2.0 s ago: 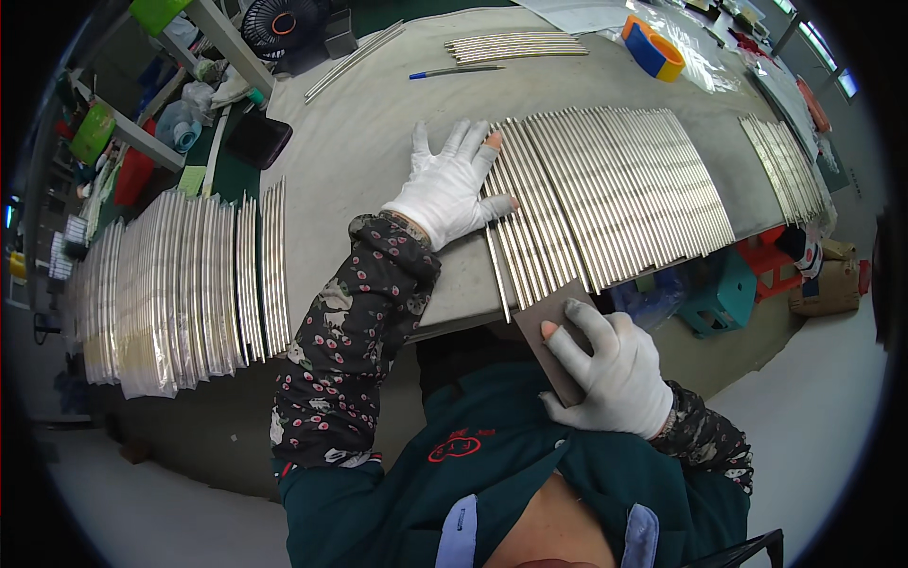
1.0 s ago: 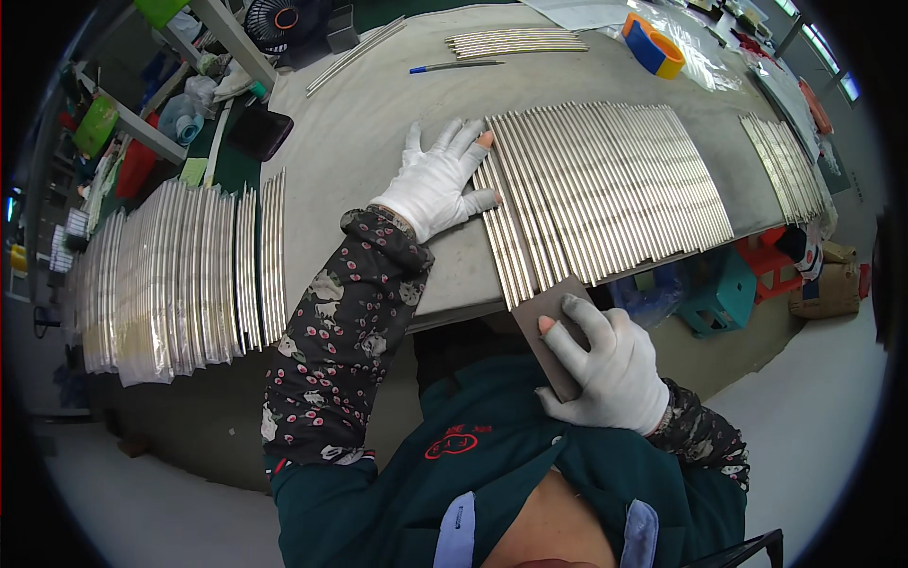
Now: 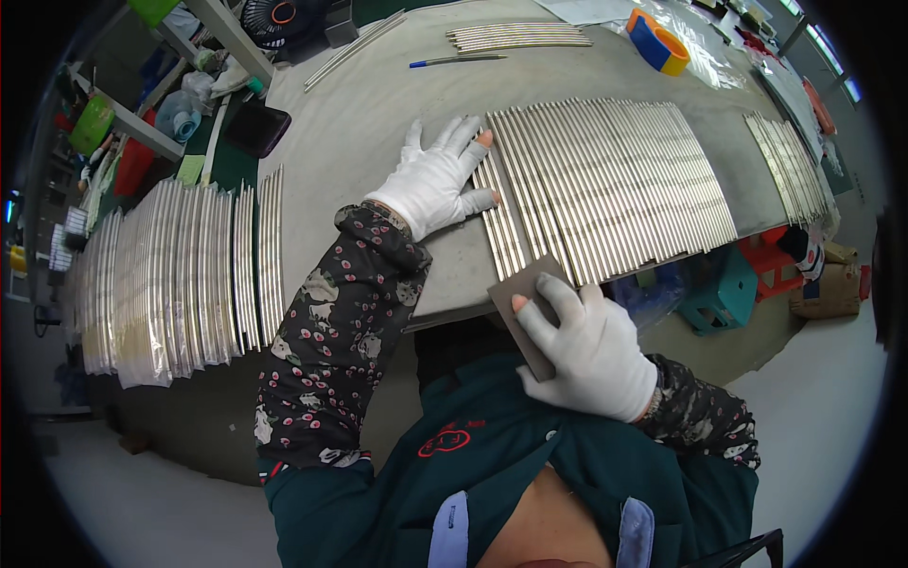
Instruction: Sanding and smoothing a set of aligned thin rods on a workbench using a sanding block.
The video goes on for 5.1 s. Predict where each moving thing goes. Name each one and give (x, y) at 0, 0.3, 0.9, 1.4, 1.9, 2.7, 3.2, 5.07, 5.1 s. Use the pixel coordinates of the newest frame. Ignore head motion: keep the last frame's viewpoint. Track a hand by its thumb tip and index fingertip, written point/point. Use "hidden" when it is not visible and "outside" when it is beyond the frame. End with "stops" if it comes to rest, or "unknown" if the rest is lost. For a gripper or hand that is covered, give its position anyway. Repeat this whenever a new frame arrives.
brown sanding block: (538, 315) (555, 333) (545, 329) (557, 324) (535, 304) (549, 330) (535, 303) (696, 285) (696, 284)
right hand: (531, 366)/(521, 299) (551, 389)/(537, 326) (542, 367)/(524, 304) (555, 381)/(537, 316) (527, 359)/(515, 288) (547, 388)/(531, 320) (530, 361)/(516, 290) (672, 319)/(707, 260) (671, 319)/(706, 259)

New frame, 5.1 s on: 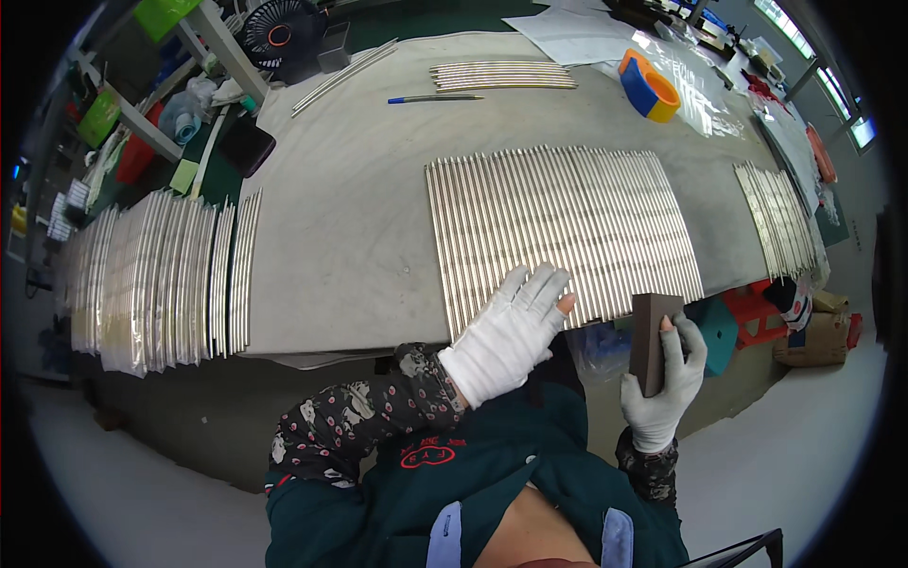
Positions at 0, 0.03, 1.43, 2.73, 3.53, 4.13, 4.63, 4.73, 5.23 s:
brown sanding block: (654, 341) (654, 340) (658, 327) (687, 331) (599, 356) (555, 349) (545, 331) (545, 333) (543, 319)
row of thin metal rods: (565, 234) (566, 233) (545, 235) (545, 241) (528, 243) stops
left hand: (544, 359)/(571, 300) (542, 350)/(568, 296) (570, 399)/(607, 338) (609, 385)/(638, 354) (471, 313)/(504, 248) (476, 325)/(507, 257) unknown
right hand: (626, 372)/(667, 317) (625, 372)/(666, 316) (630, 362)/(670, 302) (662, 362)/(700, 310) (570, 396)/(605, 332) (523, 388)/(542, 325) (522, 378)/(537, 316) (525, 380)/(537, 318) (522, 374)/(536, 311)

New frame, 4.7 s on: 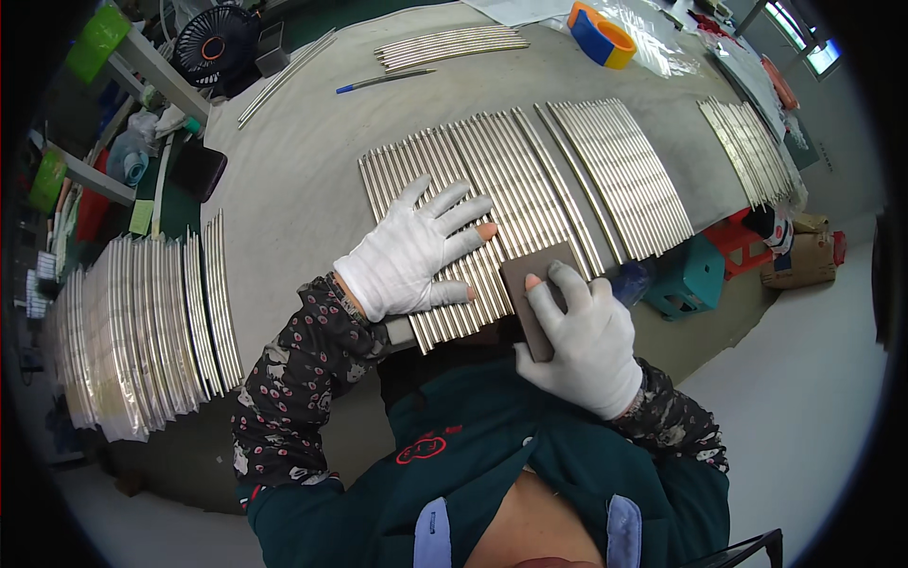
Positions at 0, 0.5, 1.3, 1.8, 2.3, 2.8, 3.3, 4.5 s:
brown sanding block: (546, 300) (542, 286) (555, 328) (550, 318) (600, 343) (613, 323) (595, 315) (640, 323)
row of thin metal rods: (509, 214) (514, 212) (510, 217) (509, 214) (514, 212) (514, 214) (515, 215) (529, 208)
right hand: (534, 351)/(537, 286) (530, 345)/(534, 279) (537, 367)/(539, 304) (531, 358)/(535, 296) (579, 390)/(590, 329) (588, 369)/(604, 307) (572, 348)/(579, 289) (613, 363)/(638, 308)

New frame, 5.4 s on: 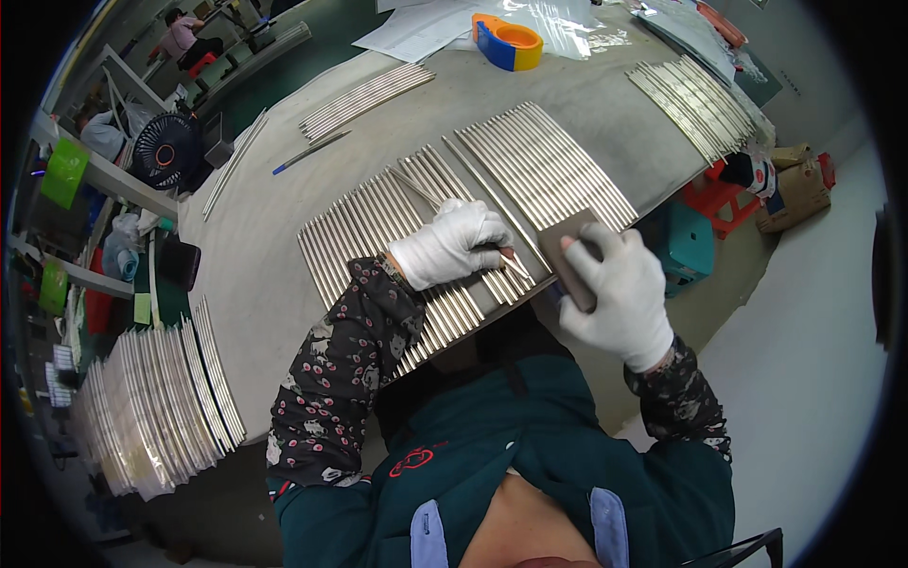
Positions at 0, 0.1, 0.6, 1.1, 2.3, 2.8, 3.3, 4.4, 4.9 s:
brown sanding block: (582, 258) (572, 268) (584, 262) (593, 254) (601, 236) (583, 261) (604, 270) (518, 356) (592, 274)
single thin metal rod: (464, 223) (463, 226) (464, 228) (464, 228) (463, 224) (463, 225) (448, 237) hidden hidden
left hand: (504, 268)/(501, 253) (505, 269)/(502, 254) (506, 271)/(504, 257) (506, 275)/(505, 260) (510, 268)/(505, 256) (511, 267)/(502, 258) (487, 286)/(491, 265) (492, 240)/(484, 181) (511, 228)/(498, 174)
right hand: (569, 315)/(560, 258) (572, 311)/(563, 258) (587, 301)/(575, 249) (584, 295)/(576, 244) (581, 292)/(570, 240) (581, 320)/(560, 276) (598, 309)/(600, 253) (535, 381)/(516, 339) (572, 315)/(578, 264)

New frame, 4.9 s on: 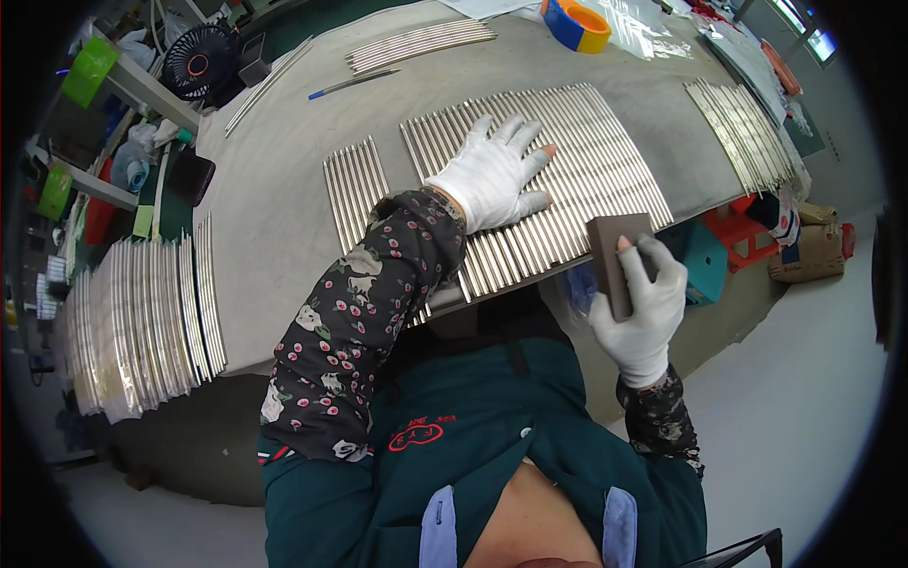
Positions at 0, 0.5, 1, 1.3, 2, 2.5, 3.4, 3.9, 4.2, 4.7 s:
brown sanding block: (623, 264) (608, 230) (608, 226) (539, 286) (584, 273) (492, 332) (511, 296) (532, 315) (512, 321) (507, 306)
left hand: (547, 200)/(544, 145) (481, 202)/(487, 124) (440, 224)/(449, 163) (468, 218)/(473, 159) (467, 220)/(480, 159) (467, 221)/(482, 158) (470, 224)/(481, 159) (447, 208)/(421, 139) unknown
right hand: (592, 302)/(612, 250) (596, 261)/(619, 202) (586, 257)/(615, 196) (531, 325)/(535, 260) (570, 309)/(579, 245) (514, 356)/(501, 293) (521, 323)/(512, 258) (511, 360)/(520, 288) (489, 367)/(495, 295) (493, 351)/(492, 288)

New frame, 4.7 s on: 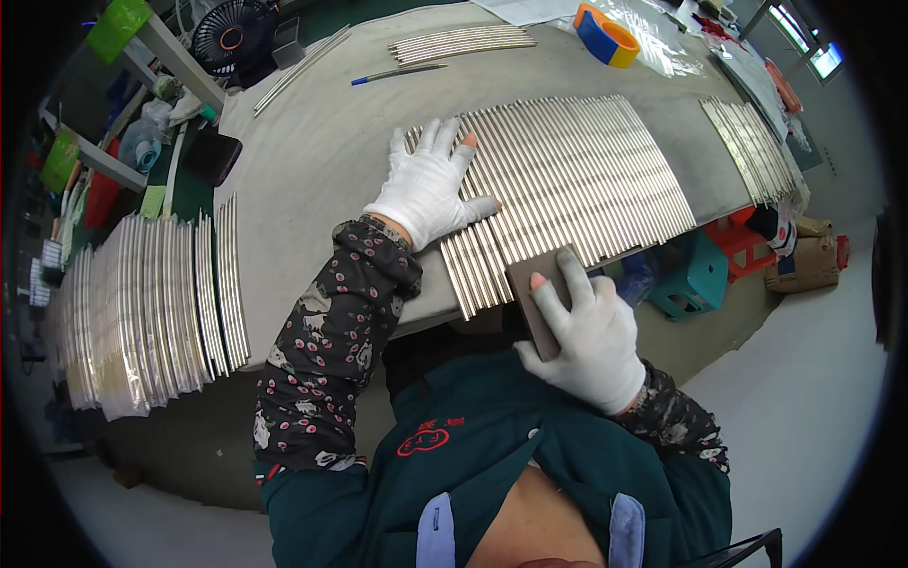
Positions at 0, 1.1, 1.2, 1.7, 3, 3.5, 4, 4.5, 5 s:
brown sanding block: (549, 301) (532, 276) (560, 332) (559, 316) (554, 344) (557, 331) (530, 312) (562, 344) (575, 337)
left hand: (494, 205)/(465, 137) (485, 210)/(456, 138) (485, 210)/(455, 138) (479, 210)/(450, 142) (491, 203)/(458, 137) (490, 204)/(459, 137) (495, 210)/(457, 138) (488, 205)/(455, 137) (501, 212)/(489, 141)
right hand: (532, 345)/(538, 283) (513, 318)/(520, 255) (541, 369)/(544, 311) (539, 360)/(541, 297) (541, 391)/(536, 333) (539, 379)/(538, 318) (514, 354)/(510, 290) (549, 394)/(544, 337) (556, 380)/(565, 324)

